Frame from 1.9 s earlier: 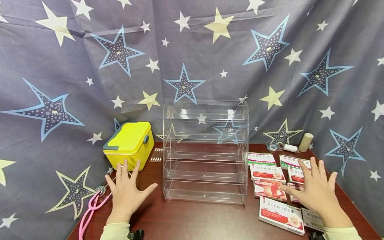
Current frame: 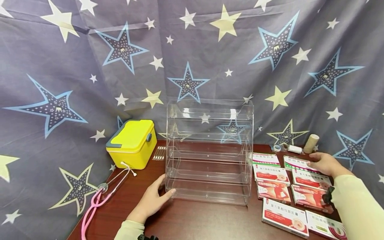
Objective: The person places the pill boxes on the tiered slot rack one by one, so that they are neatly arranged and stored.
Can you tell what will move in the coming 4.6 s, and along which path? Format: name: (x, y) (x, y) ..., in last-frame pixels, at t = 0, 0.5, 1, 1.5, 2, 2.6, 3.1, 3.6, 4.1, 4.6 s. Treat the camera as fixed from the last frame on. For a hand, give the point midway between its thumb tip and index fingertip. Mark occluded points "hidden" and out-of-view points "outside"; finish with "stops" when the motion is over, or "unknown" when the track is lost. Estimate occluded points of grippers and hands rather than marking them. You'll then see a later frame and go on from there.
white, magenta and green pill box: (299, 165) (302, 164) (304, 163) (307, 162) (306, 112) (238, 86) (204, 102) (190, 107) stops

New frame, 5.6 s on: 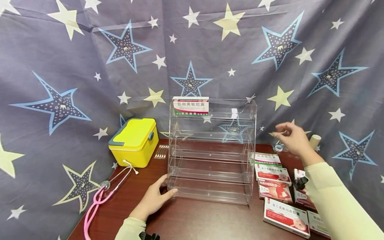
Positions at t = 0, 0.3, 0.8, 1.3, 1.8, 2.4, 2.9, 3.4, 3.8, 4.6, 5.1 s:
white, magenta and green pill box: (266, 159) (266, 159) (266, 160) (267, 159) (269, 158) (271, 150) (289, 102) (261, 75) (239, 88) (233, 105) (233, 107)
right hand: (269, 131) (271, 151) (270, 158) (270, 157) (272, 155) (279, 148) (298, 112) (277, 82) (255, 86) (247, 98) (247, 100)

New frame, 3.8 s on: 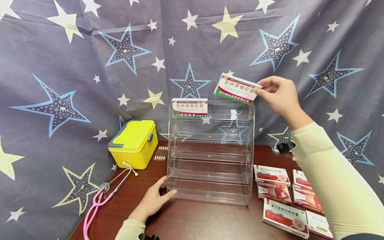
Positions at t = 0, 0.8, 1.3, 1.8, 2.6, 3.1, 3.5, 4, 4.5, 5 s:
white, magenta and green pill box: (237, 89) (232, 107) stops
white and red pill box: (301, 178) (301, 178) (301, 178) (301, 178) (301, 178) (301, 178) (301, 178) (315, 185) (315, 185) (314, 182)
right hand: (253, 87) (245, 99) (245, 101) (245, 101) (271, 110) (303, 158) (311, 171) (318, 177) (314, 180) (315, 176)

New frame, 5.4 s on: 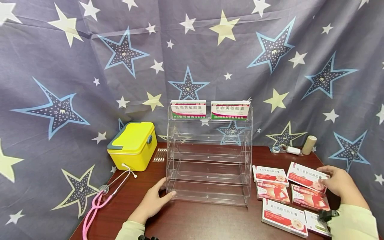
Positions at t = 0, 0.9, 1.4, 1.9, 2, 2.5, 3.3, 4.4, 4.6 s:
white and red pill box: (308, 177) (317, 148) (274, 118) (209, 124) (204, 124) (189, 129) stops
right hand: (315, 175) (325, 153) (287, 125) (220, 120) (214, 121) (198, 124) (197, 124) (274, 138) (279, 148)

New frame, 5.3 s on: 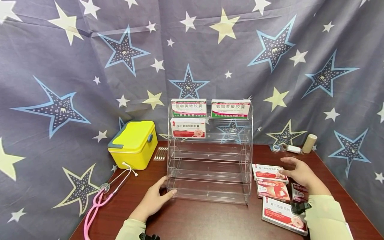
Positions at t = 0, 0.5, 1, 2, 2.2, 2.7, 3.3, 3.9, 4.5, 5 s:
white and red pill box: (269, 173) (269, 173) (270, 172) (272, 171) (274, 163) (279, 112) (229, 116) (227, 127) stops
right hand: (275, 165) (274, 170) (274, 171) (280, 166) (284, 160) (294, 121) (243, 114) (237, 121) (237, 123) (244, 124)

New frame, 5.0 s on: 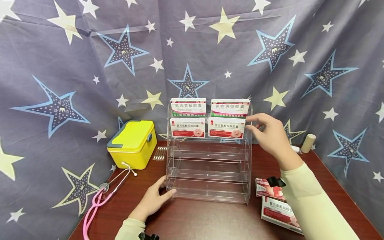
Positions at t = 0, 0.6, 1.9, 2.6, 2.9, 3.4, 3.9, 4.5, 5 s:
red pill box with figure picture: (302, 194) (302, 194) (310, 197) (310, 191) (311, 183) (302, 153) (239, 139) (196, 145) (188, 148)
right hand: (244, 123) (298, 168) (311, 195) (313, 187) (314, 181) (311, 158) (250, 138) (203, 142) (195, 144)

